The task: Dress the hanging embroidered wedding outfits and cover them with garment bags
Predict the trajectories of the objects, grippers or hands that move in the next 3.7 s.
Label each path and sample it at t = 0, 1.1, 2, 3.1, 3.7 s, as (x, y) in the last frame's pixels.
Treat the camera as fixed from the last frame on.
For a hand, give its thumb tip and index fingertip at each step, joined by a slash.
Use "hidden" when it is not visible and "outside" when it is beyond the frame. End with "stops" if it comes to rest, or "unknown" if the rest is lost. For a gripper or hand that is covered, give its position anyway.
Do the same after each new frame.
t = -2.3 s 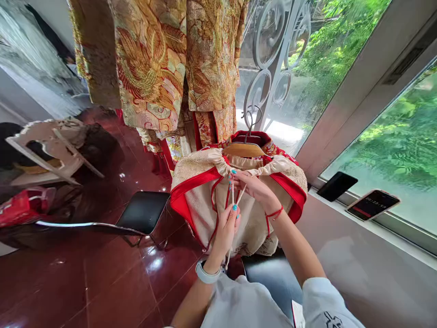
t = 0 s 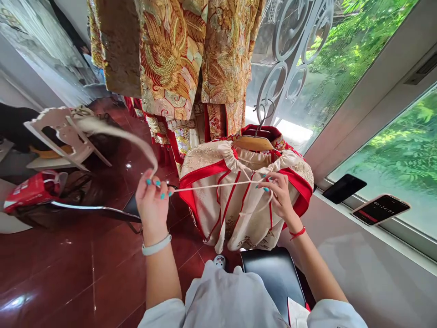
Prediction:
cream skirt drawstring: (242, 182) (256, 174) (251, 164) (254, 162) (255, 166)
right hand: (266, 186)/(255, 187) (268, 179)/(264, 179) (249, 160)/(248, 165) (275, 155)/(269, 162) (280, 156)/(279, 165)

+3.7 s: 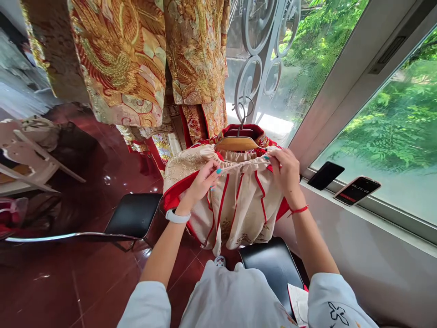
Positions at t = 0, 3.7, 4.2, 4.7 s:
cream embroidered jacket with red trim: hidden hidden (327, 273) (283, 254)
left hand: (224, 170)/(219, 174) (235, 248)/(230, 223) (255, 286)/(266, 265) (236, 231)/(244, 228)

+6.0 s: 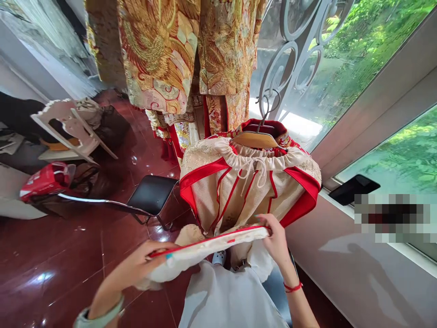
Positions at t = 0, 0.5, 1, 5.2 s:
cream embroidered jacket with red trim: (208, 251) (116, 231) hidden hidden
left hand: (174, 258)/(177, 251) (98, 179)/(110, 178) unknown
right hand: (264, 235)/(253, 220) (228, 148)/(223, 136) (224, 145)/(216, 128) unknown

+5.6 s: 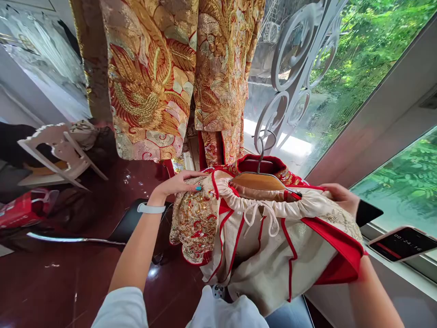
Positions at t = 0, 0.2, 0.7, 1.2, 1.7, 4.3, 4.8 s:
cream embroidered jacket with red trim: (201, 219) (210, 217) (212, 219) (211, 219) (221, 207) (238, 213) (232, 204)
left hand: (201, 188)/(208, 176) (207, 202)/(216, 176) (214, 198)/(215, 177) (210, 194)/(213, 175) (310, 230)/(325, 226) unknown
right hand: (315, 189)/(319, 188) (360, 179)/(358, 182) (355, 206)/(343, 195) (340, 216)/(341, 210) (334, 224)/(334, 209) (377, 324)/(370, 317) (298, 271)/(307, 249)

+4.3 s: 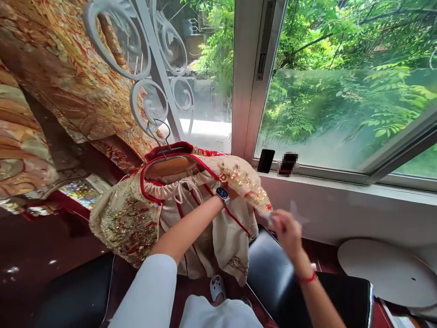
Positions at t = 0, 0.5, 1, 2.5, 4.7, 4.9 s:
cream embroidered jacket with red trim: (174, 205) (172, 202) (168, 212) (177, 209) (188, 204) (190, 205)
right hand: (273, 212)/(273, 211) (242, 217)/(241, 198) (224, 218)/(228, 196) (224, 201)/(225, 184) (232, 156)/(233, 162) (245, 182)/(244, 180)

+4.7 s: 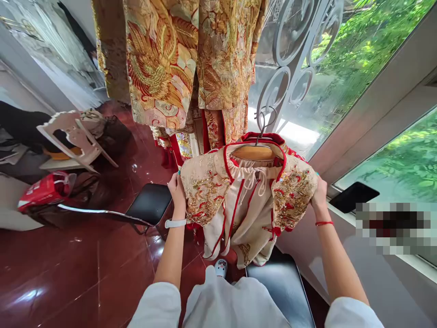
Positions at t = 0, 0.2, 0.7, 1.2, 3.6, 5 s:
cream embroidered jacket with red trim: (246, 191) (246, 193) (245, 195) (238, 199) (247, 204) (247, 200)
left hand: (180, 175)/(183, 181) (178, 203)/(174, 195) (193, 242)/(198, 232) (242, 238)/(244, 231) (215, 278)/(207, 286) (245, 273)/(240, 272)
right hand: (312, 170)/(307, 177) (312, 206)/(309, 203) (276, 241)/(273, 239) unknown

